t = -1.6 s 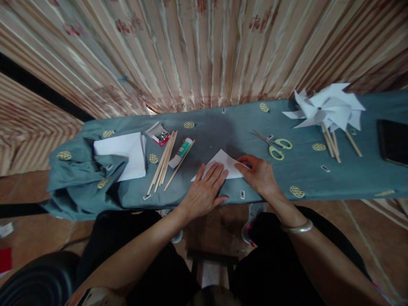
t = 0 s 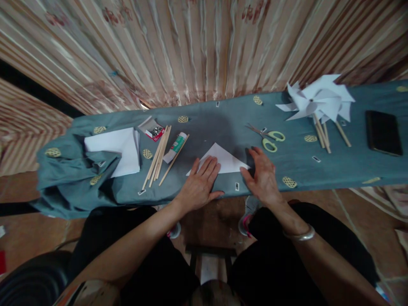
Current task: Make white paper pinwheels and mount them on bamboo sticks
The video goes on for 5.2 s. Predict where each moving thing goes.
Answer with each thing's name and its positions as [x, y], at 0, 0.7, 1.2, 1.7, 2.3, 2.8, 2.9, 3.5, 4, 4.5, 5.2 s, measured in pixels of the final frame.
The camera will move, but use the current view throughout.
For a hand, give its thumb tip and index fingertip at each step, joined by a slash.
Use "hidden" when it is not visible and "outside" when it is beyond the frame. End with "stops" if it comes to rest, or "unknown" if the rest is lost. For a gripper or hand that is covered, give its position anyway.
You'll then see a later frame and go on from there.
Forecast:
white square paper sheet: [219, 160] [218, 162] [218, 162] [218, 161] [216, 162] [215, 145] [217, 146] [228, 151] [219, 147] [216, 138] [207, 116]
green-handled scissors: [266, 137] [266, 137] [266, 137] [266, 137] [266, 137] [266, 137] [266, 137] [266, 137] [263, 143] [241, 158] [242, 166]
left hand: [224, 195]/[219, 166] [196, 199]/[194, 175] [190, 197]/[186, 174] [194, 198]/[194, 179] [191, 176]/[192, 167] [202, 158]/[202, 152] [206, 157]/[207, 154] [215, 160]/[210, 161] [198, 144]/[197, 141] [198, 133]/[199, 131] [186, 119]/[185, 116]
right hand: [242, 167]/[247, 150] [248, 167]/[252, 151] [257, 162]/[252, 148] [250, 167]/[255, 150] [224, 155]/[224, 148] [233, 154]/[230, 152] [236, 156]/[233, 153] [263, 150]/[253, 139] [269, 150]/[266, 142] [250, 167]/[246, 156] [249, 172]/[229, 165]

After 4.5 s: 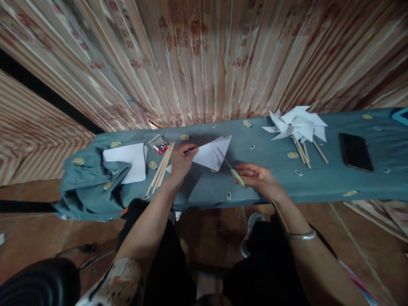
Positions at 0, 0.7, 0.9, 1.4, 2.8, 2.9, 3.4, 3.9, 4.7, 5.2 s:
white square paper sheet: [212, 153] [204, 136] [209, 139] [214, 141] [214, 141] [214, 141] [214, 143] [214, 143] [213, 143] [218, 148]
green-handled scissors: [232, 170] [231, 175] [231, 176] stops
left hand: [197, 149]/[199, 147] [188, 138]/[187, 136] [191, 140]/[191, 138] [196, 142]/[195, 140] [198, 143]/[196, 142] [197, 143]/[196, 141] [197, 143]/[196, 142] [196, 143]/[195, 141] [197, 143]/[195, 141] [201, 146]/[200, 146]
right hand: [237, 177]/[236, 169] [234, 179]/[222, 175] [231, 180]/[220, 178] [230, 181]/[221, 179] [229, 184]/[221, 179] [229, 184]/[221, 179] [228, 185]/[220, 180] [226, 185]/[219, 179] stops

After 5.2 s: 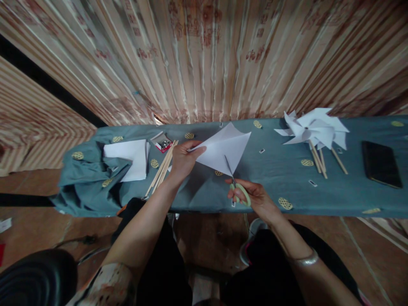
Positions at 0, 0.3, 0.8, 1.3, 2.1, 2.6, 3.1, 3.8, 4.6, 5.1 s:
white square paper sheet: [224, 150] [224, 150] [226, 151] [226, 152] [228, 152] [225, 149] [229, 154] stops
left hand: [207, 147]/[205, 146] [206, 147]/[205, 146] [208, 149]/[206, 148] [209, 151]/[207, 149] [211, 153]/[209, 151] [210, 151]/[208, 149] [213, 154]/[211, 152] stops
right hand: [232, 189]/[224, 184] [232, 190]/[225, 184] [232, 189]/[227, 185] [231, 190]/[230, 182] [232, 189]/[230, 183] [232, 190]/[230, 185] [233, 188]/[229, 184] [234, 188]/[231, 182] stops

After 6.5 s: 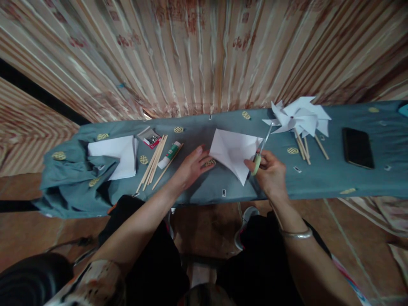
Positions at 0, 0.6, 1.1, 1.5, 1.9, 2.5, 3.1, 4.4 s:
white square paper sheet: [235, 153] [214, 152] [204, 135] [198, 127] [201, 130] stops
green-handled scissors: [260, 153] [240, 155] [234, 163] [215, 186] [212, 181] [213, 180] stops
left hand: [205, 150]/[210, 146] [220, 165]/[216, 159] [206, 150]/[199, 142] [201, 143]/[195, 140] [205, 146]/[199, 144] [205, 146]/[199, 144] [204, 146]/[199, 144] [203, 149]/[199, 151]
right hand: [244, 160]/[250, 151] [225, 160]/[231, 151] [219, 171]/[221, 162] [207, 194]/[205, 188] [206, 189]/[203, 186] [206, 187]/[204, 184] stops

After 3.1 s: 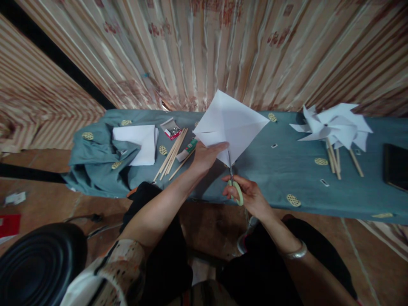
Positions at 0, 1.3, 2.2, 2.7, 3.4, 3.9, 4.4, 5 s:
white square paper sheet: [228, 127] [229, 127] [234, 133] [235, 134] [236, 137] [238, 139] stops
green-handled scissors: [233, 178] [234, 178] [236, 177] [237, 176] stops
left hand: [228, 143]/[223, 140] [226, 146]/[222, 147] [230, 151]/[227, 147] [231, 152]/[227, 147] [233, 154]/[228, 151] [234, 156]/[230, 155] [235, 158]/[230, 158] [235, 158]/[231, 158]
right hand: [225, 187]/[223, 182] [225, 185]/[224, 182] [227, 183]/[225, 181] [228, 182]/[226, 181] stops

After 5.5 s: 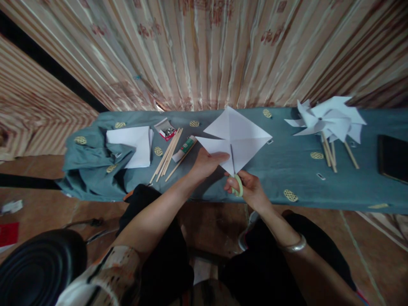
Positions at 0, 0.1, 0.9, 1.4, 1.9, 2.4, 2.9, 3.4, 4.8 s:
white square paper sheet: [231, 139] [228, 138] [236, 156] [243, 169] [246, 148] [232, 139] [212, 120] [219, 122] [222, 128]
green-handled scissors: [235, 173] [235, 173] [291, 146] [288, 151] [280, 145] [264, 145] [239, 172] [239, 174] [238, 176]
left hand: [229, 155]/[225, 154] [227, 152]/[222, 149] [228, 167]/[230, 161] [226, 170]/[227, 165] [222, 146]/[228, 151] [234, 156]/[227, 153] [218, 138]/[213, 138] [222, 143]/[218, 143] [222, 147]/[218, 143]
right hand: [225, 179]/[224, 180] [226, 180]/[224, 180] [286, 142]/[274, 146] [299, 146]/[259, 149] [259, 147]/[265, 149] [252, 143]/[252, 148] [238, 178]/[226, 179] [233, 180]/[227, 179] [230, 184]/[227, 182]

